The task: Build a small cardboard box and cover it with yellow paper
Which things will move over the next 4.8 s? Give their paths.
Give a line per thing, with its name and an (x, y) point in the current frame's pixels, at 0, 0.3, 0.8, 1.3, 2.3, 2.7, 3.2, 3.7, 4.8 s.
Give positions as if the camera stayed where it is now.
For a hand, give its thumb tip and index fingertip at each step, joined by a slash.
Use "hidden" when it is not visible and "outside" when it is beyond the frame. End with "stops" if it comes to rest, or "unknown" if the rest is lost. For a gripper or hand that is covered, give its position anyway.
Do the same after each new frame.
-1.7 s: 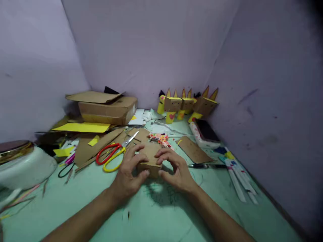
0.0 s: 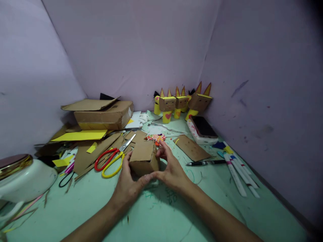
small brown cardboard box: (144, 159) (141, 158) (148, 162) (150, 164) (150, 163) stops
left hand: (150, 172)/(134, 151) (147, 171)/(131, 150) (145, 176)/(132, 147) (146, 179)/(146, 146) (155, 175)/(149, 142) (155, 174)/(148, 142) (152, 173)/(147, 144) (153, 173)/(147, 144) (153, 172)/(149, 146)
right hand: (148, 175)/(158, 140) (147, 176)/(158, 141) (160, 160)/(166, 140) (158, 164)/(162, 141) (159, 171)/(158, 149) (158, 172)/(156, 148) (155, 174)/(155, 148) (153, 173)/(155, 147) (157, 170)/(154, 158)

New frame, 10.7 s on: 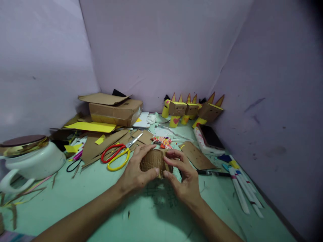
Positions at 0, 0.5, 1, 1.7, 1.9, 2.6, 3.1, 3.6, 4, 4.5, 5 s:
left hand: (159, 169)/(157, 147) (158, 165)/(156, 149) (158, 165)/(156, 151) (157, 160)/(157, 152) (157, 160)/(157, 152) (159, 164)/(157, 154) (160, 164)/(157, 154) (157, 165)/(154, 149) (159, 167)/(154, 147) (159, 170)/(152, 144) (159, 173)/(153, 144)
right hand: (165, 170)/(163, 159) (165, 167)/(163, 159) (164, 165)/(162, 163) (165, 164)/(166, 163) (168, 161)/(167, 163) (166, 161)/(166, 167) (165, 161)/(166, 167) (165, 163)/(163, 156) (165, 162)/(164, 155) (164, 166)/(164, 159) (163, 167)/(164, 160)

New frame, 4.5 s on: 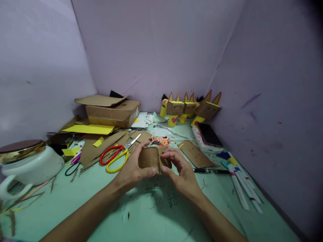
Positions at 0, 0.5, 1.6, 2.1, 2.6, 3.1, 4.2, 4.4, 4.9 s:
left hand: (157, 170)/(150, 144) (157, 174)/(151, 144) (156, 173)/(152, 146) (156, 174)/(152, 147) (156, 173)/(154, 146) (150, 166)/(149, 142) (144, 156)/(150, 141) (152, 166)/(156, 147) (152, 168)/(150, 144)
right hand: (162, 166)/(162, 159) (161, 167)/(162, 160) (161, 167)/(161, 161) (161, 168)/(161, 161) (162, 165)/(164, 162) (162, 167)/(168, 154) (183, 155)/(176, 145) (165, 162)/(159, 148) (179, 153)/(171, 141)

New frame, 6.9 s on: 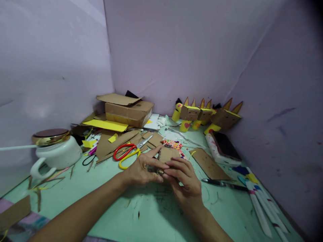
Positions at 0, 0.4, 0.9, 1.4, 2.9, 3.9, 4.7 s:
small brown cardboard box: (168, 162) (167, 166) (165, 166) (163, 153) (170, 173) stops
left hand: (164, 180)/(170, 168) (159, 180)/(163, 143) (148, 172)/(161, 144) (149, 157)/(158, 140) (173, 169)/(171, 159) (173, 167)/(169, 162) (166, 159)/(163, 151)
right hand: (168, 174)/(163, 174) (191, 160)/(191, 151) (177, 165)/(168, 161) (184, 154)/(170, 158) (178, 171)/(181, 166) (179, 169)/(182, 167) (179, 177)/(181, 169)

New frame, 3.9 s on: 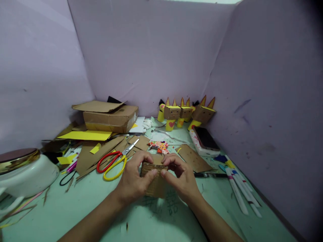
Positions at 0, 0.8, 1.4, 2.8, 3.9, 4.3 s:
left hand: (155, 170)/(151, 166) (148, 163)/(147, 155) (154, 172)/(156, 167) (154, 172)/(155, 171) (137, 156)/(136, 153) (146, 170)/(145, 155)
right hand: (162, 170)/(164, 168) (163, 178)/(164, 170) (160, 172)/(159, 168) (163, 175)/(164, 170) (163, 186)/(170, 176) (163, 180)/(166, 167)

